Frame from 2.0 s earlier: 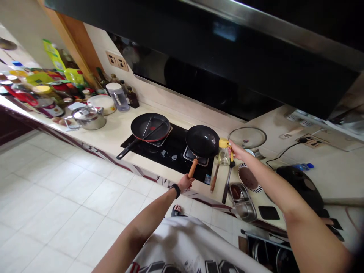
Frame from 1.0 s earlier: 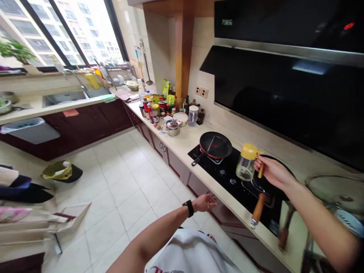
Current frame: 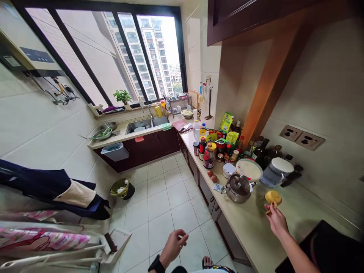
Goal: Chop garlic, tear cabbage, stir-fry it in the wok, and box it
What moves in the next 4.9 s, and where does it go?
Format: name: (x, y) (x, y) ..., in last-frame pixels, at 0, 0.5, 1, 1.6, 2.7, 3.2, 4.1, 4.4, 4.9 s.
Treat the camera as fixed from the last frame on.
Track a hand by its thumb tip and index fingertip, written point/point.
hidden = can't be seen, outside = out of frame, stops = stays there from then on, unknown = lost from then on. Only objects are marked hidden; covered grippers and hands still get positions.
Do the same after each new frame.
perforated steel colander: (187, 114) (187, 114) (187, 114) (187, 114) hidden (189, 114) (177, 120) (173, 129) (159, 159)
torn cabbage leaves: (187, 113) (187, 113) (187, 113) (187, 113) hidden (188, 112) (176, 117) (171, 125) (157, 151)
left hand: (191, 233)/(188, 240) (166, 177)/(168, 175) (168, 130)/(168, 132) (181, 113)/(181, 115) unknown
right hand: (270, 201)/(269, 205) (196, 175)/(199, 180) (180, 145)/(180, 146) (178, 135)/(179, 137) (170, 134)/(171, 138) (171, 134)/(172, 137) (179, 120)/(180, 120) (176, 127)/(180, 126) (158, 151)/(161, 152)

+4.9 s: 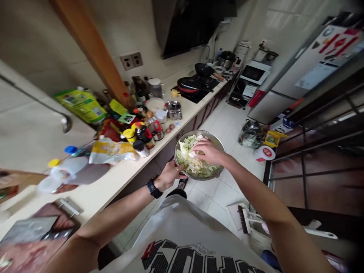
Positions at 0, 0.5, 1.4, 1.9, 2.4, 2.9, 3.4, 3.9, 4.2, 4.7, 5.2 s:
perforated steel colander: (199, 155) (228, 118) (252, 87) (246, 68) (235, 62) (209, 54) (206, 57) (207, 51) stops
torn cabbage leaves: (196, 155) (226, 120) (249, 91) (244, 72) (234, 64) (210, 54) (209, 67) stops
left hand: (188, 166)/(188, 165) (221, 122)/(218, 124) (248, 90)/(246, 91) (242, 70)/(240, 72) (229, 60)/(228, 63) (223, 72)/(222, 74) (224, 70)/(224, 71) (224, 75)/(223, 77) (222, 77)/(222, 79) (209, 57)/(208, 57) (208, 64)/(208, 64)
right hand: (194, 157)/(192, 154) (225, 114)/(223, 113) (249, 85)/(246, 83) (253, 61)/(252, 62) (240, 62)/(239, 62) (215, 52)/(213, 52) (213, 56)/(208, 53) (215, 52)/(212, 45) (216, 53)/(212, 47) stops

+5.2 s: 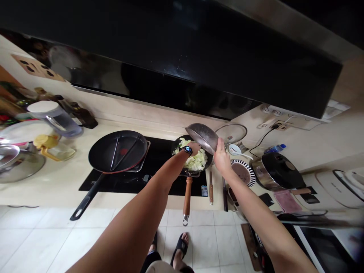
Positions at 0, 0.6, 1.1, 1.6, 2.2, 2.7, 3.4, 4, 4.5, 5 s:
perforated steel colander: (204, 137) (210, 137) (212, 154) (124, 236) (119, 271) outside (93, 267) (97, 264) (95, 258) (87, 252)
left hand: (199, 151)/(201, 150) (180, 202)/(179, 202) (193, 196)/(187, 193) outside/(127, 272) outside outside outside outside outside outside
right hand: (217, 154)/(218, 138) (221, 153)/(227, 141) (211, 172)/(211, 168) (184, 232)/(183, 224) (83, 268)/(79, 262) outside (197, 157)/(196, 156) (199, 171)/(201, 172) (184, 199)/(188, 196) (186, 199)/(191, 199)

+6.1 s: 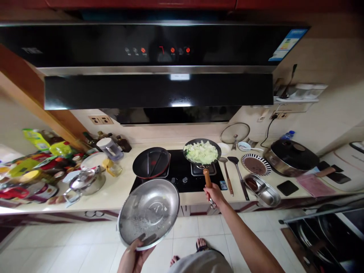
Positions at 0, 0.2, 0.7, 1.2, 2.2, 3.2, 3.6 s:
perforated steel colander: (149, 214) (150, 214) (145, 212) (149, 215) (143, 220) (136, 213) outside
left hand: (145, 242)/(145, 231) (146, 240)/(146, 229) (143, 242)/(143, 231) (145, 241)/(145, 230) (142, 250)/(142, 239) (132, 247)/(131, 236) outside
right hand: (203, 188)/(205, 186) (202, 183)/(205, 182) (201, 192)/(204, 189) (202, 182)/(204, 181) (201, 189)/(203, 187) (160, 212)/(159, 207) (54, 270)/(70, 261)

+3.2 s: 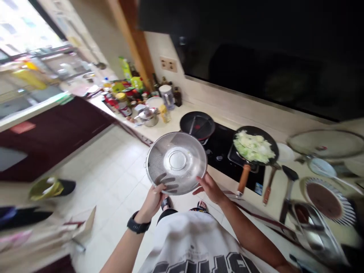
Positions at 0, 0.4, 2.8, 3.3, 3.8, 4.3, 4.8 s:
perforated steel colander: (177, 163) (112, 156) hidden hidden hidden hidden hidden
metal spatula with wooden handle: (270, 183) (270, 183) (270, 183) (270, 183) (270, 183) (297, 179) (262, 163)
left hand: (168, 185)/(169, 176) (92, 175)/(98, 170) (75, 156)/(83, 156) (142, 186)/(142, 186) (231, 185)/(228, 186) (247, 185)/(243, 182) (246, 184)/(240, 181)
right hand: (196, 176)/(194, 169) (126, 162)/(133, 163) unknown

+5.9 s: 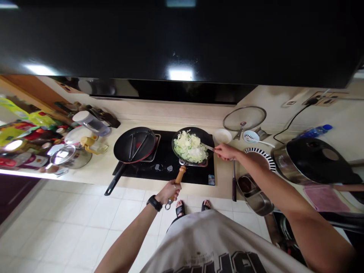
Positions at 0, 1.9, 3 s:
metal spatula with wooden handle: (209, 148) (218, 147) (207, 147)
left hand: (182, 189)/(179, 185) (174, 165)/(167, 167) (194, 185)/(189, 185)
right hand: (214, 150)/(217, 157) (225, 160)/(224, 154) (212, 149)/(213, 152)

